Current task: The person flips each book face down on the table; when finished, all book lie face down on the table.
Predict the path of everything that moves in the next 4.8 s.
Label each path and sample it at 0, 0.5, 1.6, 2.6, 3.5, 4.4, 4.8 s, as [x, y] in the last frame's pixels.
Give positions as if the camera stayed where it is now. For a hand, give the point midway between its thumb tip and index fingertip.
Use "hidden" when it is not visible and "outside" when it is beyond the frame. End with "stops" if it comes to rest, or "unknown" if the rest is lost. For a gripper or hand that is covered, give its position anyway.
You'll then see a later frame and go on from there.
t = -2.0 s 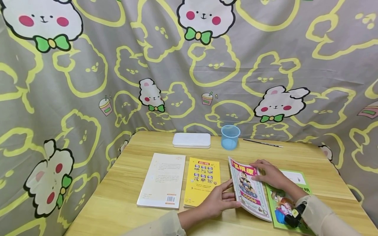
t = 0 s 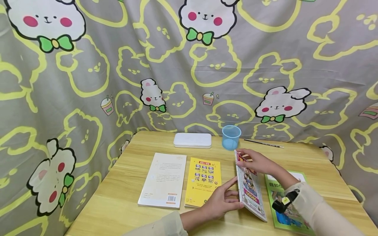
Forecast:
pale blue book with magenta title: [249, 184] [246, 181] [230, 177] [237, 177] [242, 181] [244, 186] [243, 189]
left hand: [242, 191] [241, 188] [239, 188] [246, 194] [249, 199] [251, 206] [248, 209]
right hand: [238, 157] [235, 152] [234, 150] [243, 151] [251, 156] [258, 167] [256, 172]

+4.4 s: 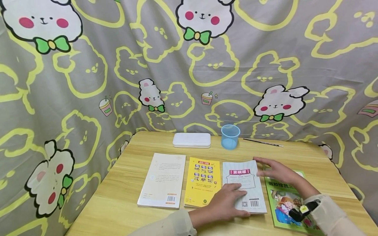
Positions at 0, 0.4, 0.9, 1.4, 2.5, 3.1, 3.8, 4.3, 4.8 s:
left hand: [250, 206] [247, 209] [242, 208] [239, 208] unknown
right hand: [257, 166] [255, 171] [254, 173] [254, 173] [272, 172] [293, 174] [297, 175] stops

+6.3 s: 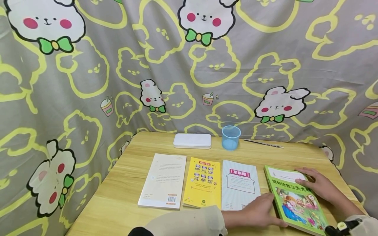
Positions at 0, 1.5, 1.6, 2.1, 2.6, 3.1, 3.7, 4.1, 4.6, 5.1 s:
green illustrated book: [294, 198] [294, 196] [294, 196] [292, 193] [285, 189] [277, 186] [280, 186] [284, 188] [287, 188] [292, 190]
left hand: [288, 210] [287, 208] [287, 207] [287, 200] [289, 193] [289, 192] [291, 200] [294, 205] [295, 206] [299, 211]
right hand: [298, 175] [275, 168] [273, 167] [274, 159] [278, 154] [279, 152] [282, 151] [287, 152] [293, 153] [303, 158]

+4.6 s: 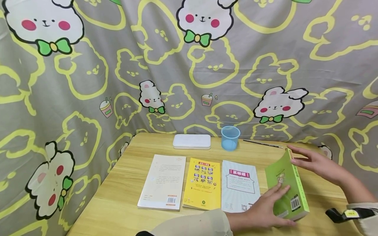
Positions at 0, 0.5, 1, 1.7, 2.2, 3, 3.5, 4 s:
green illustrated book: [286, 188] [291, 190] [293, 194] [292, 197] stops
left hand: [294, 206] [298, 210] [301, 214] [296, 221] [292, 220] [291, 219] [288, 219] [264, 205]
right hand: [293, 153] [302, 158] [307, 164] [306, 171] [302, 174] stops

